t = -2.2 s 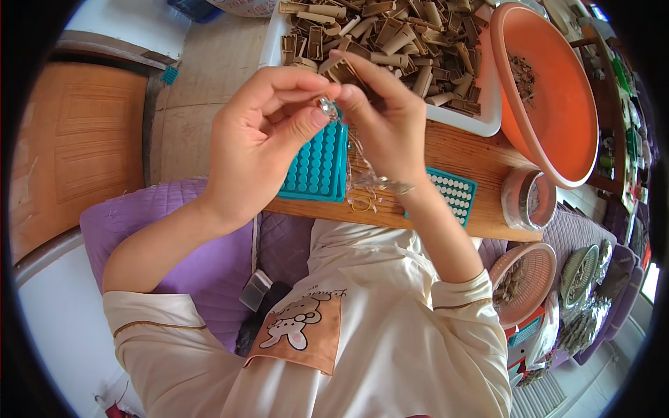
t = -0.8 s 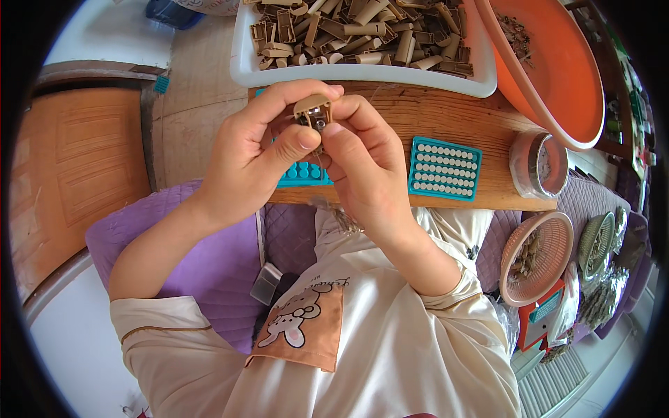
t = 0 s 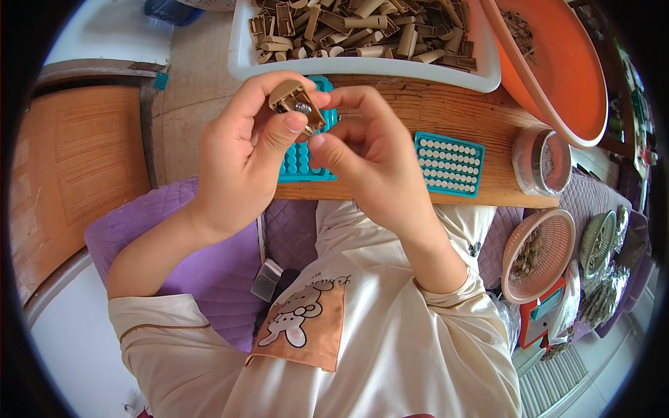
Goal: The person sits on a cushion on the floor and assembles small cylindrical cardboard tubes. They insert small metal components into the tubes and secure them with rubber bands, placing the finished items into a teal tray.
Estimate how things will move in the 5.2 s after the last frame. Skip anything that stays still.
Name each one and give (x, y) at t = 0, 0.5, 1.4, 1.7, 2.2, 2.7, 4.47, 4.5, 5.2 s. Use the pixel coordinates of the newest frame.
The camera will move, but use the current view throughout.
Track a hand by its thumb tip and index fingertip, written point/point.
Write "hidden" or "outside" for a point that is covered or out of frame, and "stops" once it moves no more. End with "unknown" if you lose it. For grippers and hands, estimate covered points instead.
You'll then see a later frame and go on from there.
brown half-tube shell: (296, 107) (287, 100) (310, 111) (329, 136) (341, 179) (349, 185) (353, 200) (354, 202) (350, 193)
LED wire string with switch module: (297, 108) (287, 100) (309, 119) (327, 142) (339, 171) (346, 183) (350, 202) (351, 204) (347, 193)
silver button battery: hidden hidden hidden hidden hidden hidden (382, 216) (369, 216) (349, 197)
left hand: (300, 111)/(310, 83) (264, 79)/(298, 76) (314, 121)/(326, 100) (331, 151)/(337, 125) (347, 174)/(356, 155) (350, 200)/(358, 165) (350, 217)/(362, 184) (349, 219)/(361, 186) (348, 200)/(360, 184)
right hand: (314, 138)/(324, 104) (312, 127)/(314, 97) (308, 137)/(318, 115) (315, 153)/(324, 138) (487, 162)/(489, 149) (473, 169)/(483, 162) (392, 216)/(404, 205) (373, 221)/(382, 210) (399, 206)/(403, 199)

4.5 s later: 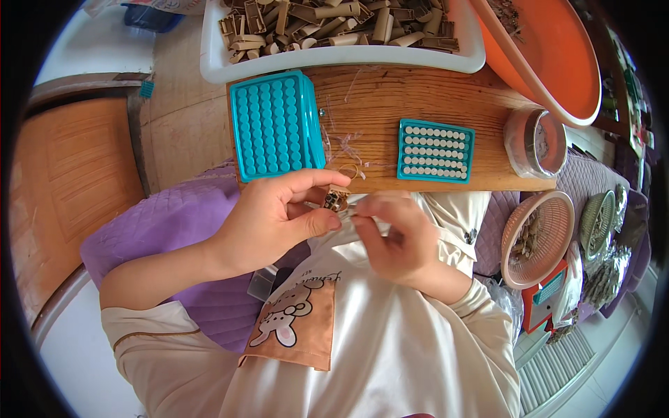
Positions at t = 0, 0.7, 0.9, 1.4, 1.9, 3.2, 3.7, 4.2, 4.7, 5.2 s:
brown half-tube shell: (336, 199) (330, 189) (320, 196) (331, 196) (339, 203) (313, 156) (288, 125) (261, 100) (280, 95) (300, 140)
LED wire string with switch module: (332, 201) (327, 190) (320, 188) (328, 193) (336, 205) (311, 153) (283, 116) (237, 56) (250, 54) (273, 88)
brown half-tube shell: hidden hidden hidden hidden hidden outside (387, 45) (304, 99) (299, 95) (301, 157)
silver button battery: (352, 212) (330, 194) hidden hidden hidden hidden (291, 116) hidden hidden hidden
silver button battery: hidden hidden hidden (466, 168) (349, 207) (318, 155) (292, 123) hidden hidden hidden
left hand: (331, 217)/(343, 181) (328, 198)/(341, 179) (320, 195)/(336, 185) (332, 203)/(343, 188) (337, 220)/(345, 187) (316, 162)/(328, 142) (268, 117)/(294, 82) (274, 125)/(274, 68) (280, 117)/(284, 65) (330, 183)/(315, 126)
right hand: (358, 216)/(365, 206) (385, 199)/(388, 192) (469, 166)/(473, 156) (473, 168)/(477, 160) (347, 208)/(365, 205) outside (400, 59)/(395, 39) (315, 124)/(309, 85) (292, 124)/(298, 93) (262, 169)/(268, 153)

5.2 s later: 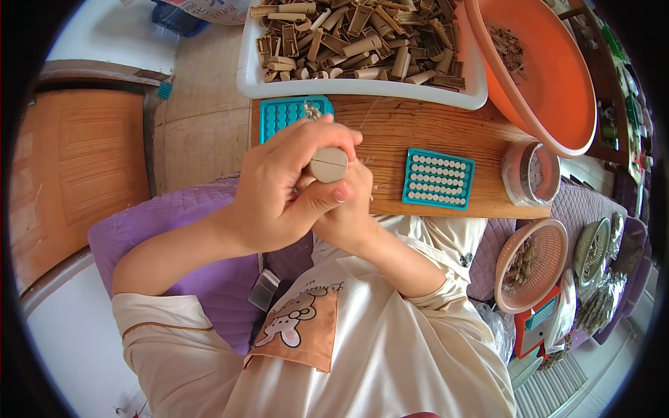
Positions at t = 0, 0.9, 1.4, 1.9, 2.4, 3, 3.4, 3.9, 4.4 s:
brown half-tube shell: (329, 157) (345, 178) (338, 174) (336, 171) (341, 174) (343, 192) (341, 194) (338, 189) (347, 213)
LED wire string with switch module: (311, 110) (378, 165) (365, 189) (351, 213) (336, 238) hidden hidden hidden hidden
brown half-tube shell: (328, 171) (356, 178) (347, 175) (343, 173) (349, 177) (352, 194) (350, 196) (346, 190) (352, 208)
small clear plastic pull tab: hidden hidden hidden (544, 154) (405, 159) (365, 182) (358, 190) (357, 192) hidden
left hand: (355, 193)/(346, 147) (343, 177)/(361, 161) (337, 162)/(350, 153) (326, 143)/(351, 155) (332, 141)/(355, 160) (349, 174)/(361, 167) (348, 180)/(358, 171) (347, 176)/(353, 167) (356, 221)/(334, 197)
right hand: (290, 178)/(297, 165) (386, 212)/(379, 194) (543, 179)/(542, 171) (554, 175)/(552, 169) (412, 161)/(415, 150) (373, 188)/(378, 182) (367, 188)/(373, 182) (358, 191)/(366, 179) (347, 221)/(351, 190)

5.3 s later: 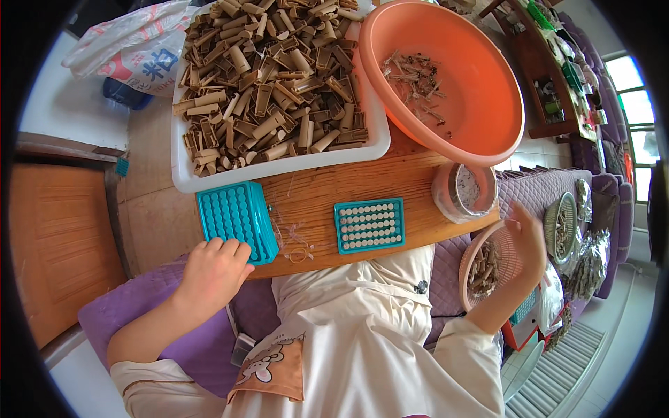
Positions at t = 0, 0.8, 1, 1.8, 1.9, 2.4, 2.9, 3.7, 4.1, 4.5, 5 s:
LED wire string with switch module: hidden (432, 50) (467, 49) (271, 247) (259, 242) (259, 237) (260, 237) (289, 217) (297, 206) (270, 229) (263, 235)
brown half-tube shell: hidden hidden hidden hidden hidden hidden hidden (207, 155) (210, 161) (255, 229) (254, 230)
left hand: (247, 272)/(240, 259) (246, 263)/(243, 261) (247, 262)/(245, 262) (268, 267)/(256, 238) (252, 258)/(245, 238) (244, 243)/(252, 226) (250, 246)/(259, 229) (206, 158)/(202, 142) (207, 152)/(204, 134) (258, 243)/(262, 213) (254, 249)/(257, 213)
right hand: (509, 221)/(510, 204) (429, 43)/(433, 40) (481, 31)/(480, 28) (285, 219)/(270, 227) (264, 220)/(257, 220) (264, 229)/(262, 216) (273, 240)/(266, 227) (299, 225)/(298, 211) (302, 218)/(305, 201) (272, 235)/(278, 226) (267, 243)/(272, 238)

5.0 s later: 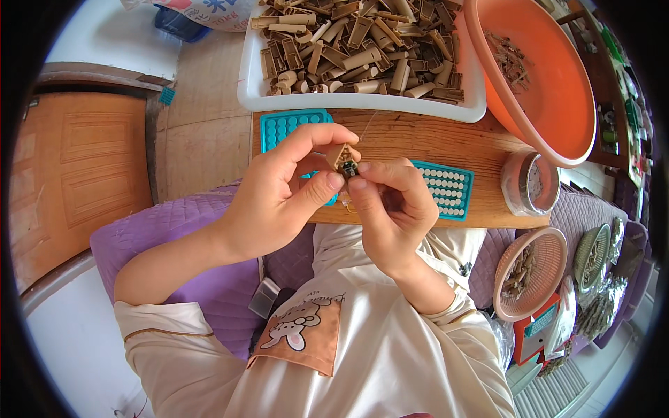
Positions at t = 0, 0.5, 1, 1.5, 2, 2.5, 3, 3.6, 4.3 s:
LED wire string with switch module: (350, 167) (350, 167) (320, 141) (316, 133) (327, 151) (330, 163) (323, 169) (337, 183) (343, 200)
brown half-tube shell: (343, 158) (342, 160) (321, 146) (317, 136) (326, 144) (329, 165) (323, 176) (337, 187) (345, 204)
silver button battery: hidden hidden hidden hidden hidden hidden hidden (465, 209) (346, 203)
left hand: (340, 179)/(347, 141) (338, 178)/(352, 134) (320, 141)/(329, 112) (301, 119)/(320, 98) (327, 158)/(337, 123) (331, 158)/(341, 139) (321, 158)/(335, 151) (338, 177)/(346, 159) (343, 207)/(357, 189)
right hand: (350, 178)/(362, 172) (344, 180)/(358, 174) (337, 176)/(345, 156) (333, 172)/(342, 135) (329, 170)/(339, 141) (336, 173)/(339, 142) (474, 200)/(478, 189) (468, 210)/(471, 201) (379, 217)/(381, 207)

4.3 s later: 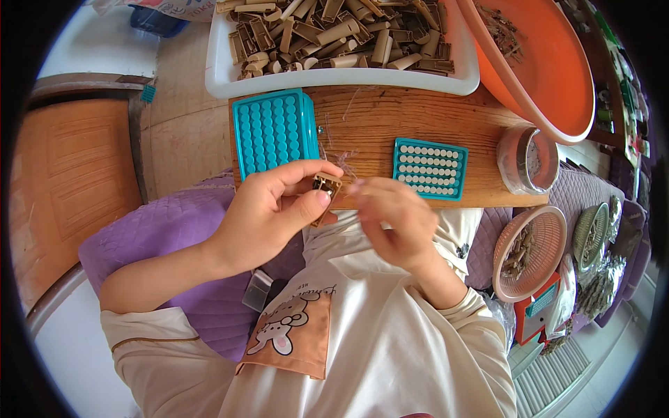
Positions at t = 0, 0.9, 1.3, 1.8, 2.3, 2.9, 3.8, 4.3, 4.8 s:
LED wire string with switch module: (323, 188) (326, 199) (333, 210) (331, 207) (329, 207) (335, 215) (331, 207) (322, 185) (304, 149)
brown half-tube shell: (325, 192) (329, 200) (337, 209) (334, 206) (331, 207) (339, 214) (333, 206) (323, 194) (307, 158)
brown half-tube shell: hidden hidden hidden hidden hidden hidden hidden (322, 8) (379, 132)
silver button battery: (326, 191) hidden hidden hidden hidden hidden hidden hidden (312, 143)
silver button battery: hidden (454, 152) (349, 214) (338, 211) hidden hidden hidden hidden (312, 151)
silver button battery: hidden hidden hidden hidden (457, 161) (367, 217) (335, 210) (325, 188) (311, 158)
left hand: (323, 196)/(338, 174) (326, 212)/(338, 191) (336, 228)/(345, 195) (331, 223)/(340, 197) (328, 217)/(342, 203) (341, 231)/(345, 202) (332, 219)/(345, 200) (328, 193)/(342, 174) (301, 155)/(316, 118)
right hand: (365, 203)/(367, 192) (453, 157)/(455, 143) (353, 218)/(360, 206) (346, 213)/(347, 212) (464, 165)/(467, 154) (369, 220)/(383, 214) (346, 175)/(333, 132) (316, 13)/(328, 3) (381, 150)/(379, 117)

